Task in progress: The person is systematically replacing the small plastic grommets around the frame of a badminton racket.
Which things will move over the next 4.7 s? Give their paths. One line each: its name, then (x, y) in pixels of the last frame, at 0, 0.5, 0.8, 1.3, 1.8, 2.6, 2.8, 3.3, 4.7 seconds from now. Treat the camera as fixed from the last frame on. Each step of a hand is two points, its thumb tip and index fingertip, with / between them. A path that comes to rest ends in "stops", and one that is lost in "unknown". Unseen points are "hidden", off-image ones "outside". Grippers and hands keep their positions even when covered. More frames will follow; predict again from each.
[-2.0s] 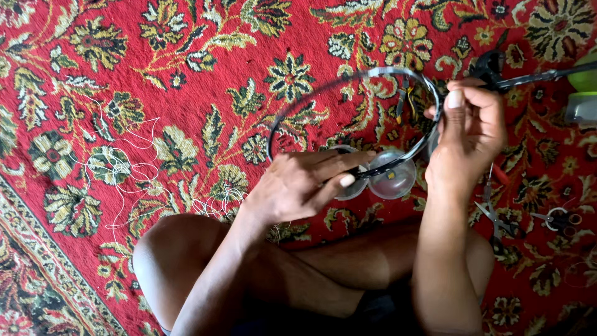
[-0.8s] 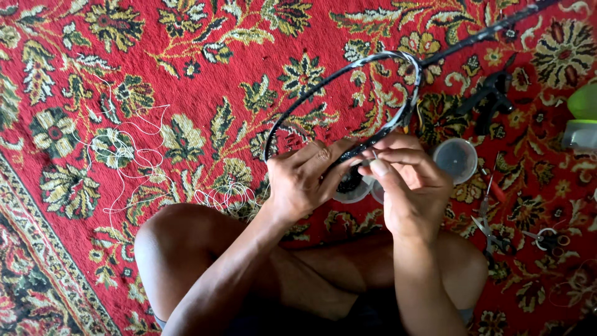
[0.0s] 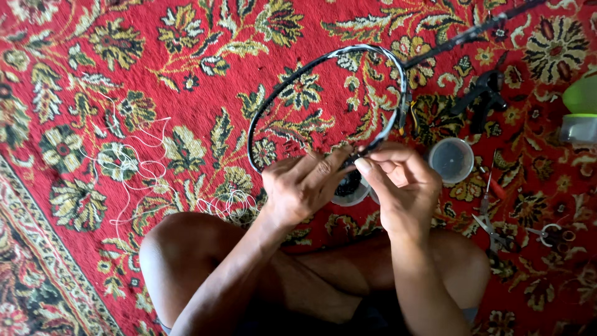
black and white unstrung badminton racket: (406, 66) (421, 75) (427, 71) (387, 64) (328, 28) (369, 46) (378, 53) (409, 72) (422, 90)
left hand: (345, 166)/(351, 147) (354, 180)/(361, 160) (363, 182)/(369, 144) (322, 167)/(329, 142) (292, 173)/(292, 145) (317, 167)/(323, 148) (333, 169)/(337, 149) (348, 184)/(359, 169) (359, 205)/(367, 162)
right hand: (359, 166)/(366, 158) (360, 173)/(370, 151) (368, 174)/(371, 159) (339, 184)/(335, 164) (332, 180)/(335, 175) (359, 178)/(353, 171) (359, 186)/(359, 175) (359, 184)/(365, 181) (368, 190)/(377, 164)

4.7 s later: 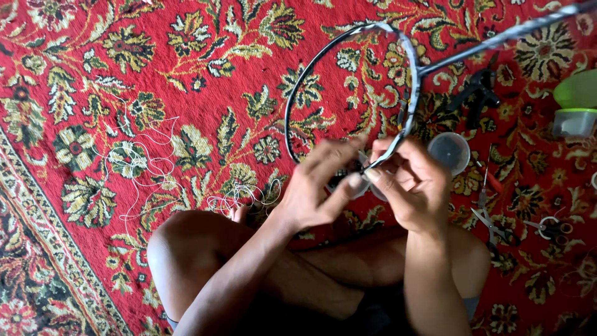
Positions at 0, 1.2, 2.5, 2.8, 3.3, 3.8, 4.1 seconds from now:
black and white unstrung badminton racket: (418, 73) (387, 85) (380, 77) (390, 86) (387, 88) (382, 85) (382, 83)
left hand: (362, 180)/(368, 140) (338, 154)/(341, 140) (341, 153)/(341, 137) (347, 158)/(349, 142) (351, 159)/(353, 140) (348, 160)/(351, 140) (344, 159)/(351, 139)
right hand: (370, 171)/(378, 146) (330, 173)/(341, 161) (365, 179)/(361, 176) (383, 166)/(372, 166) (360, 165)/(357, 156) (359, 160)/(353, 151) (357, 160)/(354, 153)

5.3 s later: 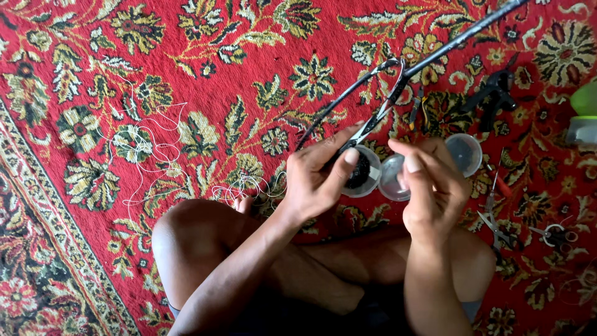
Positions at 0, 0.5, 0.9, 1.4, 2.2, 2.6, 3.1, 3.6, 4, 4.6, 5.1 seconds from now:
black and white unstrung badminton racket: (406, 75) (404, 72) (402, 60) (424, 78) (399, 70) (392, 54) (372, 44) (384, 57) (390, 58) (379, 67) (399, 75)
left hand: (350, 153)/(361, 131) (358, 156)/(365, 133) (367, 167)/(372, 137) (368, 171)/(381, 145) (371, 162)/(383, 128) (342, 149)/(351, 119) (332, 140)/(336, 110) (342, 145)/(349, 114) (344, 144)/(356, 114) (361, 163)/(365, 134) (366, 161)/(376, 133)
right hand: (409, 159)/(396, 141) (378, 173)/(382, 163) (375, 168)/(381, 163) (378, 164)/(389, 142) (379, 163)/(382, 141) (345, 175)/(343, 156) (347, 168)/(347, 168) (373, 157)/(369, 156) (389, 162)/(379, 159) (378, 164)/(381, 156) (381, 162)/(395, 152)

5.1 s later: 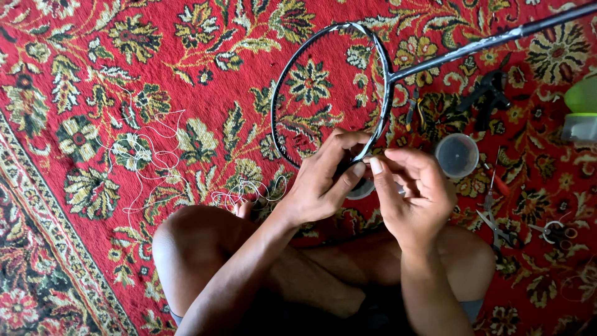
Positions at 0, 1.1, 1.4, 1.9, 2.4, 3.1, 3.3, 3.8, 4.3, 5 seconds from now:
black and white unstrung badminton racket: (390, 77) (384, 76) (387, 74) (374, 66) (374, 70) (385, 85) (388, 86) (402, 93) (370, 105) (393, 94)
left hand: (361, 163)/(370, 135) (368, 163)/(374, 133) (364, 163)/(371, 132) (341, 146)/(348, 125) (336, 146)/(344, 124) (361, 160)/(368, 129) (361, 163)/(370, 130) (371, 172)/(384, 138) (346, 169)/(351, 162) (354, 159)/(360, 130)
right hand: (376, 164)/(389, 153) (375, 159)/(385, 145) (376, 157)/(386, 144) (381, 154)/(386, 139) (387, 164)/(389, 143) (381, 168)/(397, 139) (380, 164)/(405, 136) (378, 165)/(399, 150) (404, 174)/(396, 155) (366, 166)/(395, 139)

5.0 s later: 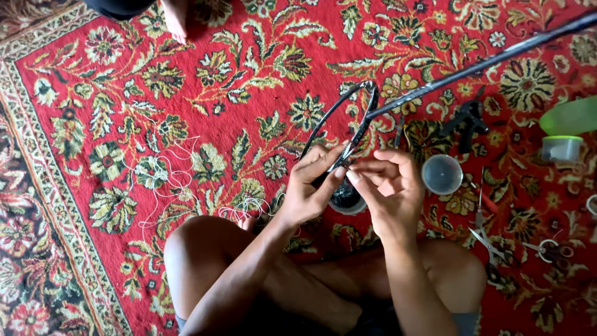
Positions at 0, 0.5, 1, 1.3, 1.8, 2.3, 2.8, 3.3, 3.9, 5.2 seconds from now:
black and white unstrung badminton racket: (369, 116) (368, 116) (371, 119) (339, 97) (321, 87) (348, 108) (370, 122) (369, 122) (383, 135) (348, 108)
left hand: (341, 170)/(345, 145) (347, 175)/(349, 148) (348, 178)/(352, 152) (319, 159)/(322, 138) (307, 152)/(306, 136) (329, 152)/(331, 125) (351, 170)/(354, 144) (349, 171)/(353, 146) (355, 179)/(362, 157) (334, 153)/(336, 136)
right hand: (352, 176)/(375, 153) (350, 175)/(374, 158) (356, 170)/(360, 161) (337, 192)/(337, 180) (336, 190)/(339, 191) (357, 175)/(361, 166) (357, 170)/(361, 163) (354, 171)/(358, 164) (363, 177)/(369, 166) (345, 202)/(350, 196)

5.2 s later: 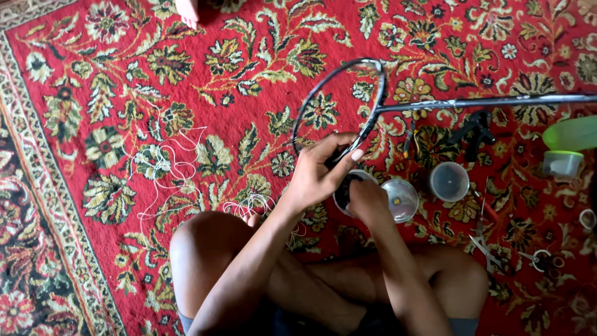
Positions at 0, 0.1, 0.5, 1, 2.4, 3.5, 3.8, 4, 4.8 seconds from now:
black and white unstrung badminton racket: (378, 109) (374, 106) (374, 115) (382, 125) (408, 149) (409, 153) (402, 153) (404, 156) (387, 148)
left hand: (360, 154)/(362, 137) (360, 155)/(361, 139) (360, 161)/(360, 145) (365, 161)/(371, 140) (370, 176)/(374, 170) (378, 182)/(377, 177) (382, 184)/(384, 158) (382, 186)/(388, 163) (370, 175)/(378, 159)
right hand: (351, 202)/(355, 196) (351, 200)/(355, 198) (354, 189)/(361, 198) (380, 182)/(377, 184) (444, 175)/(443, 172) (440, 178)/(444, 176) (428, 181)/(434, 180) (432, 181)/(437, 180) (426, 175)/(420, 170)

